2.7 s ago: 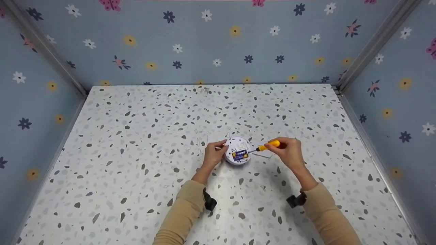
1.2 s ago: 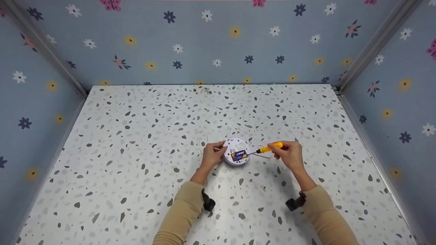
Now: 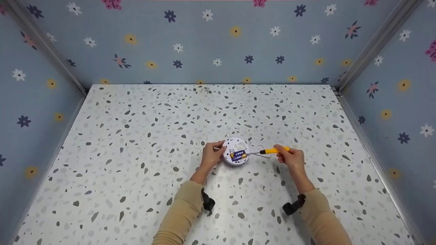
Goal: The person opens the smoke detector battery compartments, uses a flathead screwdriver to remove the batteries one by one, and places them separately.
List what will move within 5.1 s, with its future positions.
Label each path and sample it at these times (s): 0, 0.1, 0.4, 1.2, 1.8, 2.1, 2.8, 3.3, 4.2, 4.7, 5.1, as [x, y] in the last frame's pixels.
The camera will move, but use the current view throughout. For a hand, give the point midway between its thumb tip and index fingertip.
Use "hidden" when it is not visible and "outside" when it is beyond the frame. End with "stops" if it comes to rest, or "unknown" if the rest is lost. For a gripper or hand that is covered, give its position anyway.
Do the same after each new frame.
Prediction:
left hand: [220, 141] [220, 141] [220, 141] [219, 142] [218, 143] [218, 146] [218, 151] [220, 153] [219, 135] [223, 132] [223, 135]

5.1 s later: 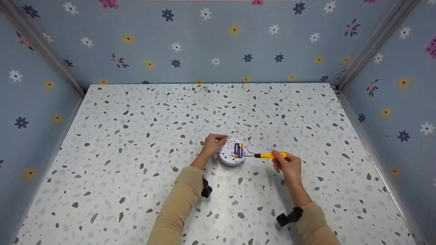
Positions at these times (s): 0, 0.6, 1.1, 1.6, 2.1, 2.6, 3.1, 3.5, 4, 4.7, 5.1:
yellow-handled screwdriver: [265, 155] [265, 155] [265, 155] [266, 153] [265, 151] [265, 148] [262, 145] [261, 145] [258, 145] stops
blue and yellow battery: [240, 150] [240, 149] [238, 146] [236, 144] stops
left hand: [222, 134] [218, 138] [215, 143] [216, 149] [217, 152] [217, 150] [218, 148] stops
right hand: [270, 149] [269, 148] [269, 148] [269, 147] [269, 144] [268, 141] [265, 139] [263, 139] [258, 138] stops

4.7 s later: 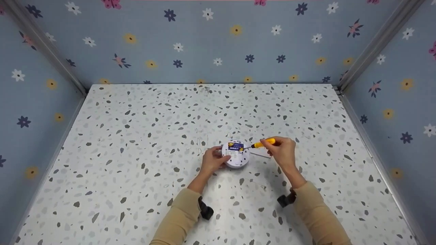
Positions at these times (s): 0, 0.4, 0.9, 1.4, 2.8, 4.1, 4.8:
yellow-handled screwdriver: [259, 144] [259, 144] [262, 144] [265, 145] [268, 149] [290, 147] [294, 144]
right hand: [258, 137] [259, 137] [265, 136] [268, 137] [271, 143] [292, 144] [296, 141]

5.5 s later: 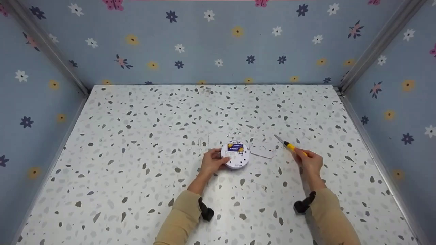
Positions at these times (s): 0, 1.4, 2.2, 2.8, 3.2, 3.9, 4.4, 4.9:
right hand: [292, 146] [290, 147] [271, 147] [255, 148] [246, 147] [238, 146] stops

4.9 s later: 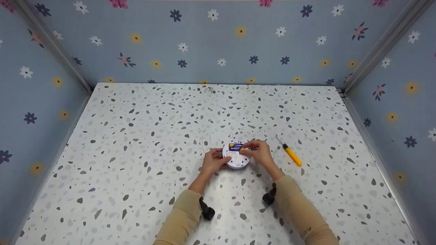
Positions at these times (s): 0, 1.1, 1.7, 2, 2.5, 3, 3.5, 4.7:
blue and yellow battery: [237, 149] [239, 149] [245, 152] [249, 154] [258, 159] [262, 163] [263, 165] [263, 167]
right hand: [237, 146] [239, 145] [245, 147] [249, 150] [258, 155] [261, 158] [262, 160] [262, 162]

